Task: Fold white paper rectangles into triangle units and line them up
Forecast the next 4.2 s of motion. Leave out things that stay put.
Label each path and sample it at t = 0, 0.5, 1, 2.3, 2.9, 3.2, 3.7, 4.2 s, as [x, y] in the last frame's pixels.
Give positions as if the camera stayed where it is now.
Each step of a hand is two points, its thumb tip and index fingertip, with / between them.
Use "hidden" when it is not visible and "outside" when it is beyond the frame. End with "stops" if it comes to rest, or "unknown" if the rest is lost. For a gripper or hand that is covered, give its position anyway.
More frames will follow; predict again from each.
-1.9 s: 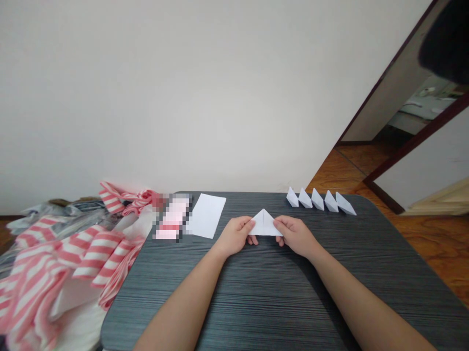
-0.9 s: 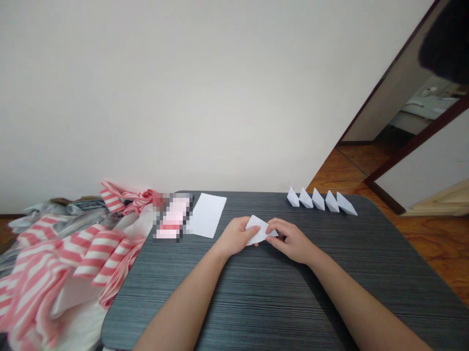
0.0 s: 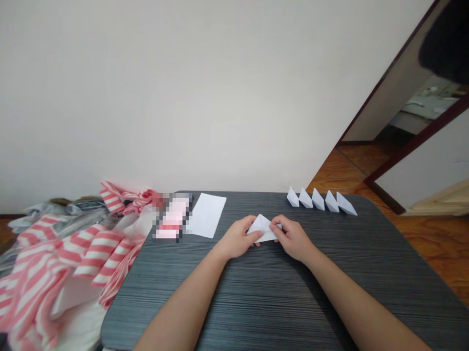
left hand: [264, 234]/[265, 228] [262, 232]/[265, 233] [265, 235]/[265, 236] [263, 233]/[263, 235] [258, 223]/[262, 228] [259, 225]/[262, 227] [258, 224]/[261, 227] [254, 220]/[257, 219]
right hand: [273, 227]/[272, 230] [268, 235]/[266, 219] [267, 234]/[262, 226] [269, 233]/[272, 241] [273, 227]/[276, 236] [272, 228]/[274, 234] [272, 229]/[272, 236] [276, 223]/[275, 233]

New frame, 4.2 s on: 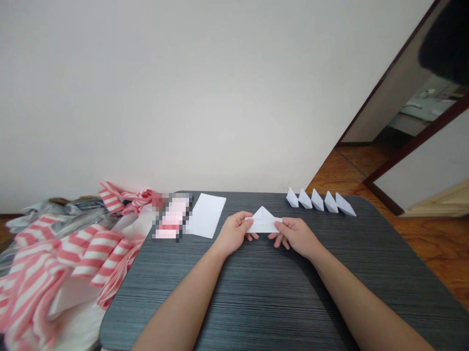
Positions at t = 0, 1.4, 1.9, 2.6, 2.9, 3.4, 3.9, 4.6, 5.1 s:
folded white paper triangle: [263, 221] [265, 232] [264, 229] [261, 227] [260, 227] [260, 223] [263, 218] stops
left hand: [254, 220]/[257, 219] [256, 222]/[257, 225] [259, 227]/[261, 225] [257, 225]/[259, 227] [257, 225]/[259, 227] [261, 230]/[260, 216] [262, 231]/[263, 229] [258, 225]/[257, 233] [259, 227]/[257, 230]
right hand: [275, 223]/[274, 233] [270, 231]/[267, 218] [272, 228]/[271, 229] [279, 226]/[267, 224] [273, 236]/[262, 232] [273, 229]/[266, 231] [274, 226]/[269, 228] stops

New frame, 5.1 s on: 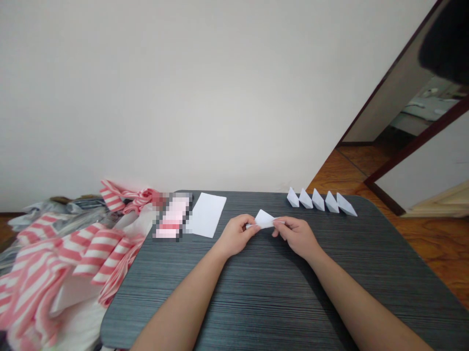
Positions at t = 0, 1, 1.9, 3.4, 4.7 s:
left hand: [259, 227]/[258, 230] [259, 228]/[257, 217] [261, 230]/[259, 222] [261, 229]/[260, 221] [261, 228]/[262, 228]

